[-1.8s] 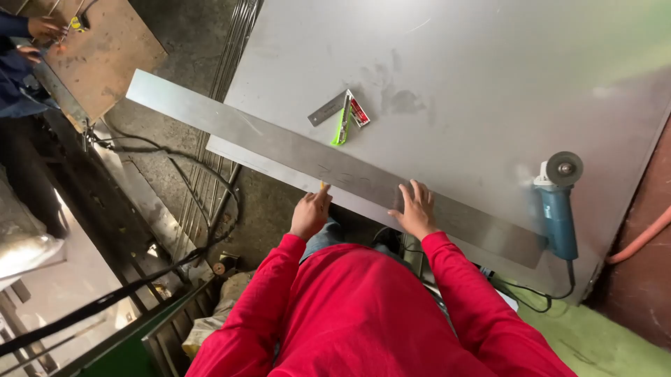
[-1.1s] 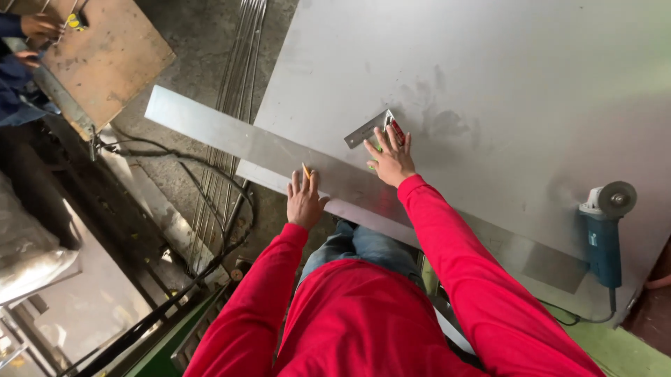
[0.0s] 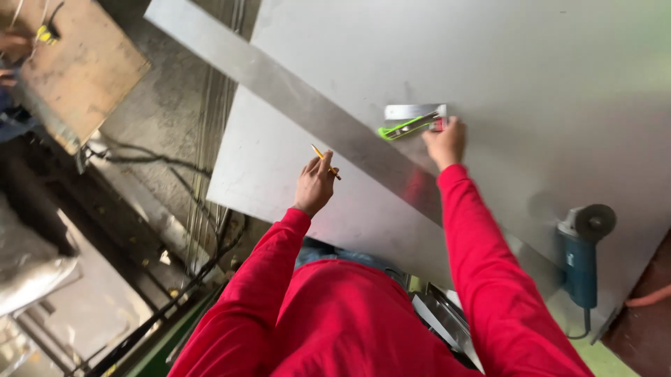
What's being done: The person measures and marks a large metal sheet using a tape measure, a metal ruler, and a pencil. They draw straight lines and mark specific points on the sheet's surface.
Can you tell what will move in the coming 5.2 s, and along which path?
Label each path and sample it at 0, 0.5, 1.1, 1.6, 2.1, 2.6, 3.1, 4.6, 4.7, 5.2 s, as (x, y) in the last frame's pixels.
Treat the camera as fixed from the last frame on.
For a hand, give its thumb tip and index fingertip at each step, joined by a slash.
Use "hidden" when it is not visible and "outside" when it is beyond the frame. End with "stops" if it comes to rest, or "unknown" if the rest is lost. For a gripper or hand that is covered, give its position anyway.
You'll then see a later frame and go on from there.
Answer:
small metal try square: (425, 113) (341, 146) (219, 203) (225, 199) (224, 199) (222, 199) (225, 198) (217, 192) stops
yellow pencil: (326, 161) (243, 178) (202, 207) (203, 212) (205, 210) (213, 203) hidden (197, 204) stops
left hand: (338, 169)/(331, 151) (224, 176)/(245, 172) (210, 209)/(208, 195) (209, 213)/(207, 203) (210, 214)/(210, 203) (214, 207)/(219, 199) (217, 196)/(222, 189) (200, 208)/(203, 194) (201, 208)/(204, 195) (213, 182)/(219, 174)
right hand: (428, 132)/(445, 121) (339, 174)/(350, 154) (243, 223)/(230, 212) (239, 224)/(226, 202) (239, 223)/(221, 203) (240, 223)/(223, 204) (243, 222)/(224, 203) (225, 220)/(208, 197) stops

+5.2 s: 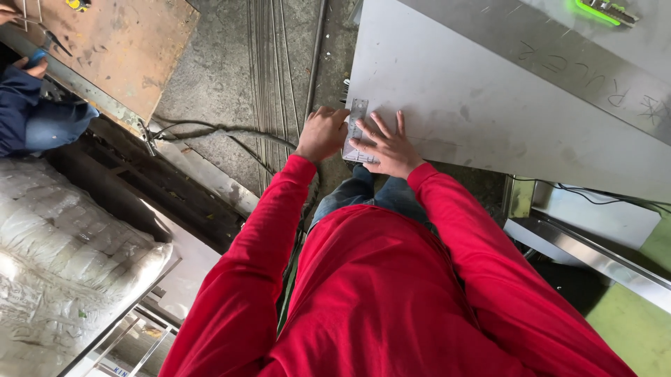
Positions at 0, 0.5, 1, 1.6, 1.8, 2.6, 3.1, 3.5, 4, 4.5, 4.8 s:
small metal try square: (355, 132) (356, 133) (355, 133) (356, 132) (355, 132) (390, 127) (429, 97) stops
green utility knife: (604, 9) (604, 9) (604, 9) (604, 9) (604, 9) (604, 9) (604, 9) (609, 16) (613, 58) (508, 84) (480, 92)
yellow pencil: (337, 151) (336, 153) (340, 148) hidden hidden (308, 145) (509, 97) (607, 123) (633, 97) (533, 74) (486, 74)
left hand: (346, 123)/(349, 113) (340, 155)/(342, 141) (341, 153)/(345, 139) (346, 120)/(352, 109) (346, 118)/(353, 106) (320, 144)/(318, 130) (492, 124)/(485, 118) (595, 24)/outside (620, 82)/(612, 54) (514, 101)/(518, 106) (487, 115)/(493, 119)
right hand: (367, 164)/(349, 141) (366, 165)/(348, 141) (366, 165)/(347, 142) (368, 163)/(350, 140) (368, 162)/(349, 140) (398, 160)/(382, 148) (500, 102)/(488, 104) (611, 122)/(595, 114) (638, 103)/(631, 85) (543, 86)/(522, 64) (497, 82)/(474, 65)

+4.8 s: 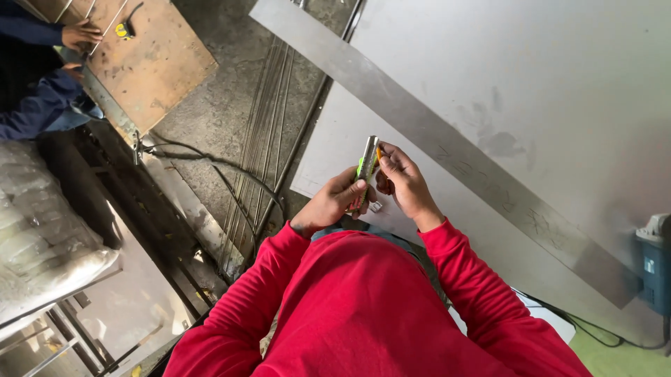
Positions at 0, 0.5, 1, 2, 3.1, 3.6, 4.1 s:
green utility knife: (366, 163) (327, 156) (341, 151) (359, 161) (361, 172) stops
yellow pencil: (379, 154) (365, 153) (352, 152) (375, 159) (370, 166) stops
left hand: (365, 179)/(374, 184) (320, 174)/(326, 186) (344, 168)/(344, 180) (356, 175)/(364, 166) (359, 186)/(356, 199) (359, 180)/(353, 197) (353, 180)/(352, 194)
right hand: (383, 161)/(374, 146) (334, 159)/(324, 143) (352, 156)/(344, 144) (377, 162)/(368, 151) (376, 168)/(365, 175) (372, 174)/(361, 178) (369, 178)/(365, 181)

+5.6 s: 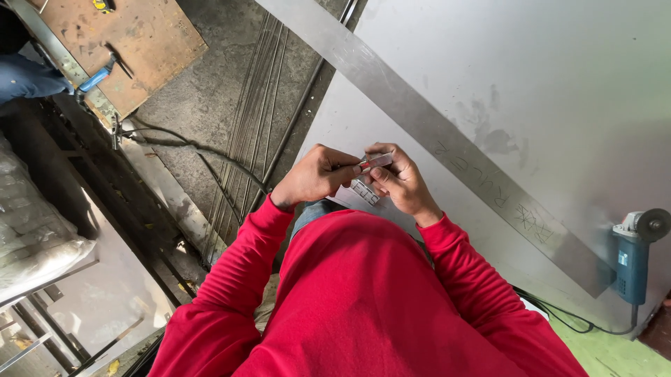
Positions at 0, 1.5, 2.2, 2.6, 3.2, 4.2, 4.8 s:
green utility knife: (366, 164) (364, 161) (359, 157) (361, 158) (364, 153) stops
yellow pencil: (368, 157) (367, 154) (364, 153) (363, 151) (370, 148) stops
left hand: (355, 172)/(369, 167) (354, 168)/(367, 160) (353, 162)/(351, 174) (354, 163)/(365, 164) (360, 156)/(363, 164) stops
right hand: (373, 169)/(367, 150) (372, 164)/(367, 156) (370, 161)/(371, 160) (370, 161)/(362, 151) (374, 154)/(373, 154) stops

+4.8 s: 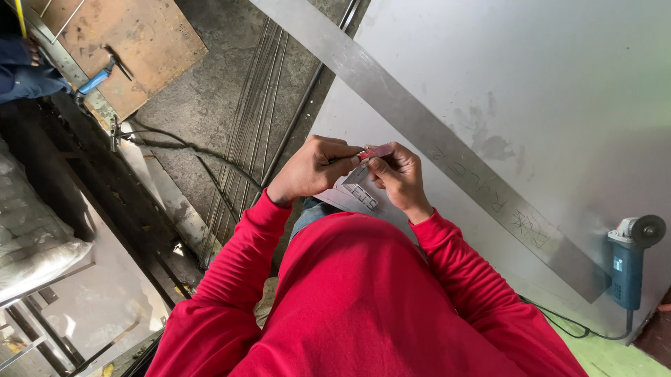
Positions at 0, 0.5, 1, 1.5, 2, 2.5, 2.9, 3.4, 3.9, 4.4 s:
right hand: (371, 160)/(369, 157) (371, 158)/(371, 160) (370, 159)/(367, 155) (370, 158)/(370, 158) (370, 157)/(365, 146) (370, 157)/(367, 153) (369, 157)/(369, 158) (369, 157)/(361, 150) (369, 157)/(362, 145) (371, 157)/(362, 151)

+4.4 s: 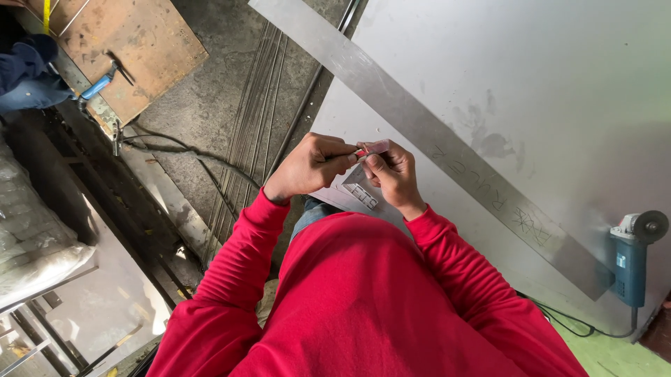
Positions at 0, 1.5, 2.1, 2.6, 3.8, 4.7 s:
left hand: (350, 159)/(364, 157) (352, 158)/(358, 162) (356, 151)/(360, 160) (355, 149)/(366, 150) stops
right hand: (369, 156)/(361, 150) (366, 155)/(368, 157) (368, 149)/(368, 150) (366, 148)/(369, 151) (366, 148)/(369, 148) (369, 149)/(374, 151)

